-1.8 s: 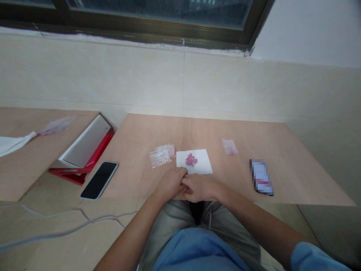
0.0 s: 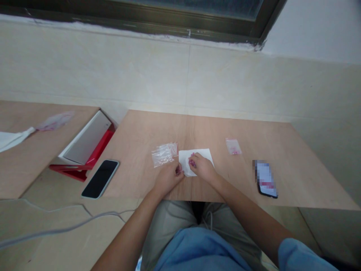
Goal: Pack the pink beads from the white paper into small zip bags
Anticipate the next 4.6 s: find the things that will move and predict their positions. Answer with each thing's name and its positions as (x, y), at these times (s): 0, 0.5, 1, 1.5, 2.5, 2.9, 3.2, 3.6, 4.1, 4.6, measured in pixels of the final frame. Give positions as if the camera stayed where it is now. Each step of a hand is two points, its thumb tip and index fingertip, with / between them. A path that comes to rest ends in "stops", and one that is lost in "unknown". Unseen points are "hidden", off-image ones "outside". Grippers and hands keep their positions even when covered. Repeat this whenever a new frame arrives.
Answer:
left hand: (182, 173)/(181, 174) (182, 173)/(181, 173) (182, 173)/(181, 173) (183, 172)/(183, 171) (182, 171)/(181, 171) (182, 171)/(181, 170) (182, 171)/(180, 170) (183, 171)/(181, 170) stops
right hand: (191, 164)/(190, 162) (191, 165)/(190, 165) (192, 165)/(190, 164) (186, 163)/(184, 164) (192, 159)/(190, 160) (192, 160)/(191, 159) (191, 161)/(190, 162) (189, 159)/(189, 161) (197, 166)/(198, 165) (197, 167)/(196, 167)

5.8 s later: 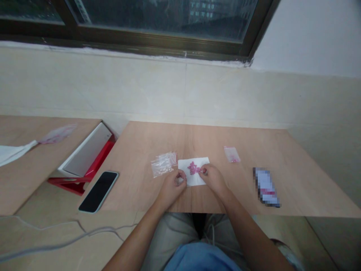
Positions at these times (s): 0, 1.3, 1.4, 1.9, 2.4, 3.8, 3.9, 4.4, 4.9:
small clear zip bag: (180, 179) (175, 184) (175, 184) (175, 186) (176, 185) (181, 178) (181, 177) (180, 178) (180, 180)
left hand: (184, 181)/(186, 179) (175, 171)/(177, 169) (174, 171)/(176, 168) (174, 173)/(177, 168) (183, 174)/(181, 175) (185, 181)/(184, 180) stops
right hand: (202, 172)/(202, 173) (193, 179)/(191, 181) (190, 183)/(188, 186) (183, 192)/(181, 197) (204, 170)/(202, 169) (205, 164)/(204, 165) (210, 161)/(208, 163) (205, 168)/(203, 170) (200, 171)/(198, 169)

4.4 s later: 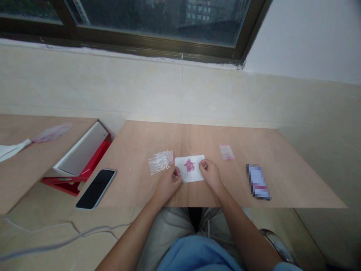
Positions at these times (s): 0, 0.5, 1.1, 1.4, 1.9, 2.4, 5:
small clear zip bag: (177, 175) (177, 176) (178, 177) (178, 176) (181, 178) (203, 193) hidden
left hand: (180, 177)/(180, 176) (180, 178)/(180, 176) (181, 179)/(181, 177) (181, 177)/(181, 175) (186, 178)/(189, 174) (207, 187)/(207, 175) unknown
right hand: (200, 165)/(198, 167) (196, 168)/(194, 166) (206, 159)/(205, 162) (183, 174)/(182, 175) (211, 183)/(210, 186) (206, 193)/(205, 196) unknown

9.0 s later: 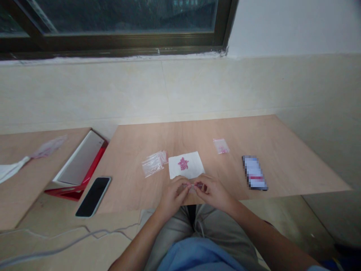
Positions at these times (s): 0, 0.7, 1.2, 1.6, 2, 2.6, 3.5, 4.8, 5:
small clear zip bag: (191, 189) (193, 188) (192, 192) (186, 181) (190, 187) (221, 142) (224, 148) stops
small clear zip bag: hidden hidden hidden hidden hidden hidden hidden (157, 169) (165, 173)
left hand: (190, 187)/(192, 188) (189, 185)/(192, 187) (191, 188)/(193, 190) (176, 177)/(178, 180) (183, 183)/(186, 185) (171, 179)/(176, 175) (161, 173)/(154, 160) (157, 176)/(156, 178) (165, 177)/(163, 178)
right hand: (196, 189)/(193, 188) (198, 186)/(196, 187) (194, 188)/(194, 190) (204, 177)/(204, 179) (199, 186)/(196, 172) (225, 136)/(225, 136) (207, 177)/(204, 176) (209, 178)/(205, 174) (201, 180)/(198, 178)

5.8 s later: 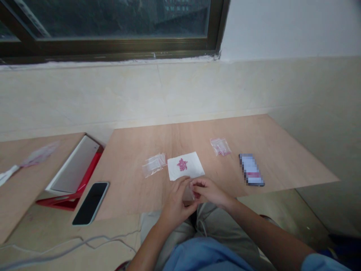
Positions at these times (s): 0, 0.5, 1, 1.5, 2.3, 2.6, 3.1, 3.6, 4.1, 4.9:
left hand: (197, 201)/(194, 181) (196, 199)/(192, 183) (191, 191)/(190, 183) (192, 196)/(193, 185) (191, 202)/(194, 185) (192, 202)/(196, 189) (195, 209)/(200, 199) (193, 214)/(196, 207) (189, 211)/(190, 205) (171, 177)/(172, 175)
right hand: (191, 188)/(191, 192) (193, 189)/(192, 188) (194, 186)/(189, 186) (192, 204)/(182, 193) (195, 209)/(185, 209) unknown

